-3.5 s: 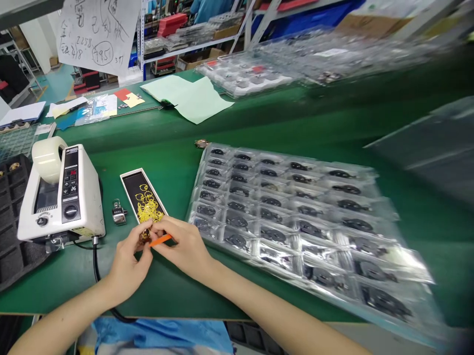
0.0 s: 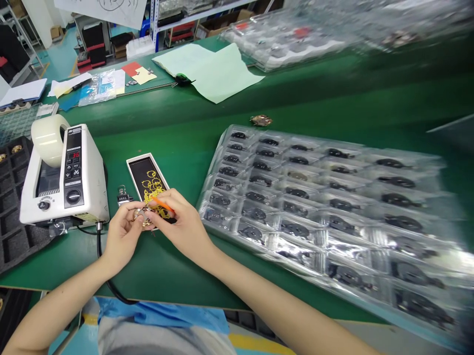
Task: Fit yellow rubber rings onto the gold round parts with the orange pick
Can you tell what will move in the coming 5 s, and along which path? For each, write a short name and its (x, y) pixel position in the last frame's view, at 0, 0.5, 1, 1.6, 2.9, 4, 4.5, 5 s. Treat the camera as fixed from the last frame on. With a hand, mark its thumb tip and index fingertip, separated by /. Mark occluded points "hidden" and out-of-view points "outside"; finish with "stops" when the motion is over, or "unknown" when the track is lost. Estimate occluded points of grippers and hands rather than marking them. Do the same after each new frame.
orange pick: (164, 206) (171, 276) (157, 244) (155, 246) (175, 234) (186, 216) (177, 217) (160, 220)
gold round watch case: (145, 216) (143, 216) (143, 222) (140, 222) (139, 221) (148, 218) (143, 224) (143, 241)
round metal case back: (146, 214) hidden hidden hidden hidden (149, 217) (144, 221) (143, 238)
left hand: (151, 214)/(146, 207) (143, 215)/(142, 219) (156, 224)/(150, 208) (148, 224)/(153, 211) (153, 221)/(148, 221) (106, 233)/(109, 222) (71, 227)/(77, 241) (140, 239)/(142, 255)
right hand: (148, 211)/(149, 212) (151, 234)/(152, 235) (155, 217)/(147, 217) (152, 221)/(148, 219) (154, 221)/(162, 237) (153, 219)/(159, 227) (151, 224)/(155, 230) (152, 235)/(157, 240)

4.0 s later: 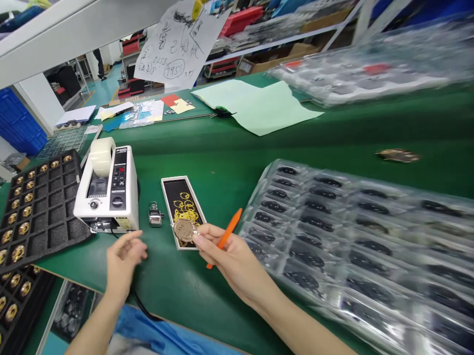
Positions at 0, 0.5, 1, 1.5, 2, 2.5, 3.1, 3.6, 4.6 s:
orange pick: (225, 237) (216, 235) (198, 234) (197, 234) (196, 232) (189, 239) (204, 172) (238, 161) (233, 247)
gold round watch case: (184, 231) (184, 236) (190, 250) (188, 250) (187, 248) (171, 266) (197, 179) (268, 157) (268, 157)
gold round watch case: hidden hidden hidden hidden hidden hidden hidden (24, 226) (173, 220)
round metal case back: (184, 231) (180, 233) (179, 247) (178, 248) (175, 246) (171, 261) hidden hidden hidden
piece of clear tape: hidden hidden (180, 263) (176, 259) (174, 255) hidden hidden hidden hidden
left hand: (140, 237)/(142, 229) (115, 223)/(117, 236) (175, 247)/(174, 264) (172, 245)/(171, 262) (148, 233)/(146, 246) (192, 271)/(188, 253) (27, 225)/(29, 226) (20, 222)/(24, 223) (174, 220)/(178, 208)
right hand: (190, 232)/(193, 244) (189, 235)/(189, 245) (190, 244)/(191, 254) (189, 245)/(192, 255) (188, 242)/(191, 253) (181, 256)/(172, 256) (204, 176)/(211, 184) (219, 166)/(222, 180) (205, 237)/(199, 240)

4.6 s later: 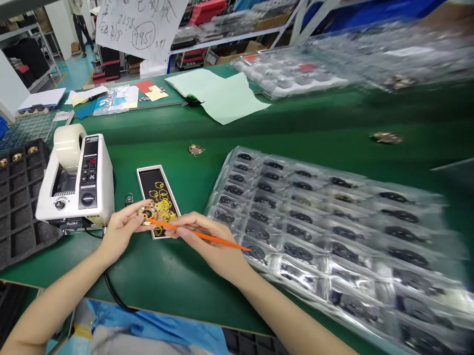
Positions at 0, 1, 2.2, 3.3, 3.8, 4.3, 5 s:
orange pick: (201, 236) (198, 245) (179, 261) (186, 256) (194, 237) (352, 247) (301, 229)
gold round watch case: (147, 214) (155, 220) (151, 225) (147, 216) stops
left hand: (148, 215)/(152, 200) (160, 222)/(160, 203) (161, 227)/(159, 219) (152, 220)/(151, 208) (155, 220)/(146, 208) (155, 223)/(147, 207) (150, 226)/(149, 207)
right hand: (176, 229)/(172, 232) (175, 232)/(165, 230) (177, 238)/(164, 237) (172, 234)/(173, 245) (194, 218)/(186, 222) (359, 239)/(338, 238) (289, 228)/(272, 228)

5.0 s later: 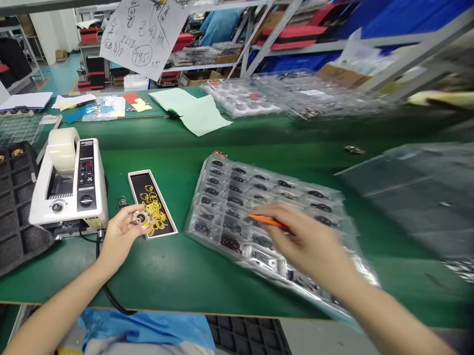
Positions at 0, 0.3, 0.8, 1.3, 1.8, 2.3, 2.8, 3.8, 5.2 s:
orange pick: (267, 221) (168, 211) (169, 213) (163, 214) (154, 222) (157, 214) (188, 257) (163, 245) (177, 244)
gold round watch case: (140, 218) (139, 218) (147, 218) (148, 218) (145, 218) (143, 221) (143, 219) (141, 227) (142, 234)
round metal case back: hidden (157, 212) (149, 219) (148, 218) (146, 217) hidden hidden hidden hidden
left hand: (147, 226)/(144, 209) (147, 226)/(145, 208) (155, 224)/(150, 208) (155, 225)/(149, 207) (152, 219)/(145, 212) (153, 220)/(145, 216) (152, 222)/(145, 224) (147, 228)/(146, 220) (153, 234)/(141, 235)
right hand: (258, 221)/(246, 222) (158, 212)/(154, 219) (152, 215)/(155, 224) (154, 214)/(156, 222) (153, 220)/(150, 225) (148, 218)/(156, 226) (163, 225)/(162, 228) (154, 224)/(149, 227) (152, 232)/(156, 244)

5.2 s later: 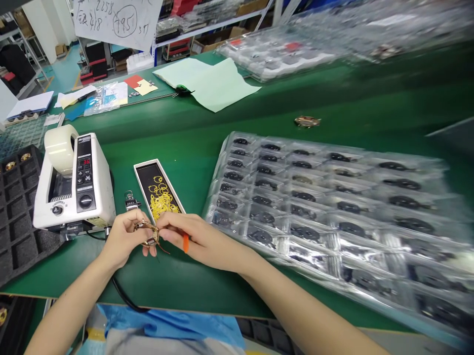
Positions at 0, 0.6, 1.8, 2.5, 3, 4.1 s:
orange pick: (186, 243) (189, 236) (198, 224) (176, 227) (170, 241) (164, 237)
gold round watch case: (147, 233) (149, 226) (147, 226) (152, 268) (154, 279) (142, 290)
round metal case back: hidden hidden (154, 217) (150, 246) (151, 259) (147, 265)
piece of clear tape: hidden hidden hidden (111, 248) (155, 272) hidden
left hand: (159, 232)/(147, 233) (160, 224)/(151, 229) (96, 242)/(111, 235) (96, 240)/(102, 260) (145, 253)/(146, 273) (170, 274)/(165, 246)
right hand: (157, 230)/(163, 243) (160, 224)/(168, 240) (158, 223)/(168, 237) (159, 239)/(163, 252) (164, 254)/(167, 263) (157, 256)/(154, 261)

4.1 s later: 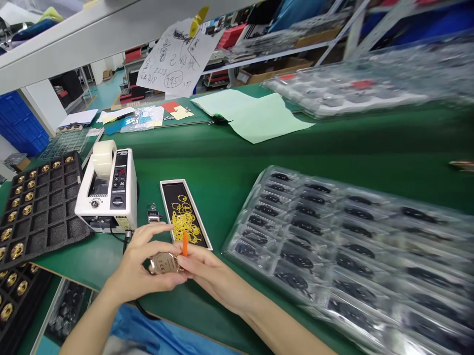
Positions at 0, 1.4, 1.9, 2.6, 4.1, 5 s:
orange pick: (185, 244) (225, 189) (229, 232) (207, 264) (252, 261) (201, 246)
gold round watch case: (164, 264) (189, 157) stops
gold round watch case: hidden (74, 242) (169, 218) (166, 220) (174, 240) (180, 233)
left hand: (185, 278)/(184, 252) (69, 237)/(71, 237) (170, 210)/(169, 207) (166, 215)/(166, 205) (188, 242)/(180, 237) (177, 240)/(184, 223)
right hand: (177, 255)/(172, 264) (211, 191)/(211, 208) (211, 227)/(197, 230) (193, 253)/(178, 251) (231, 243)/(204, 234) (191, 243)/(188, 248)

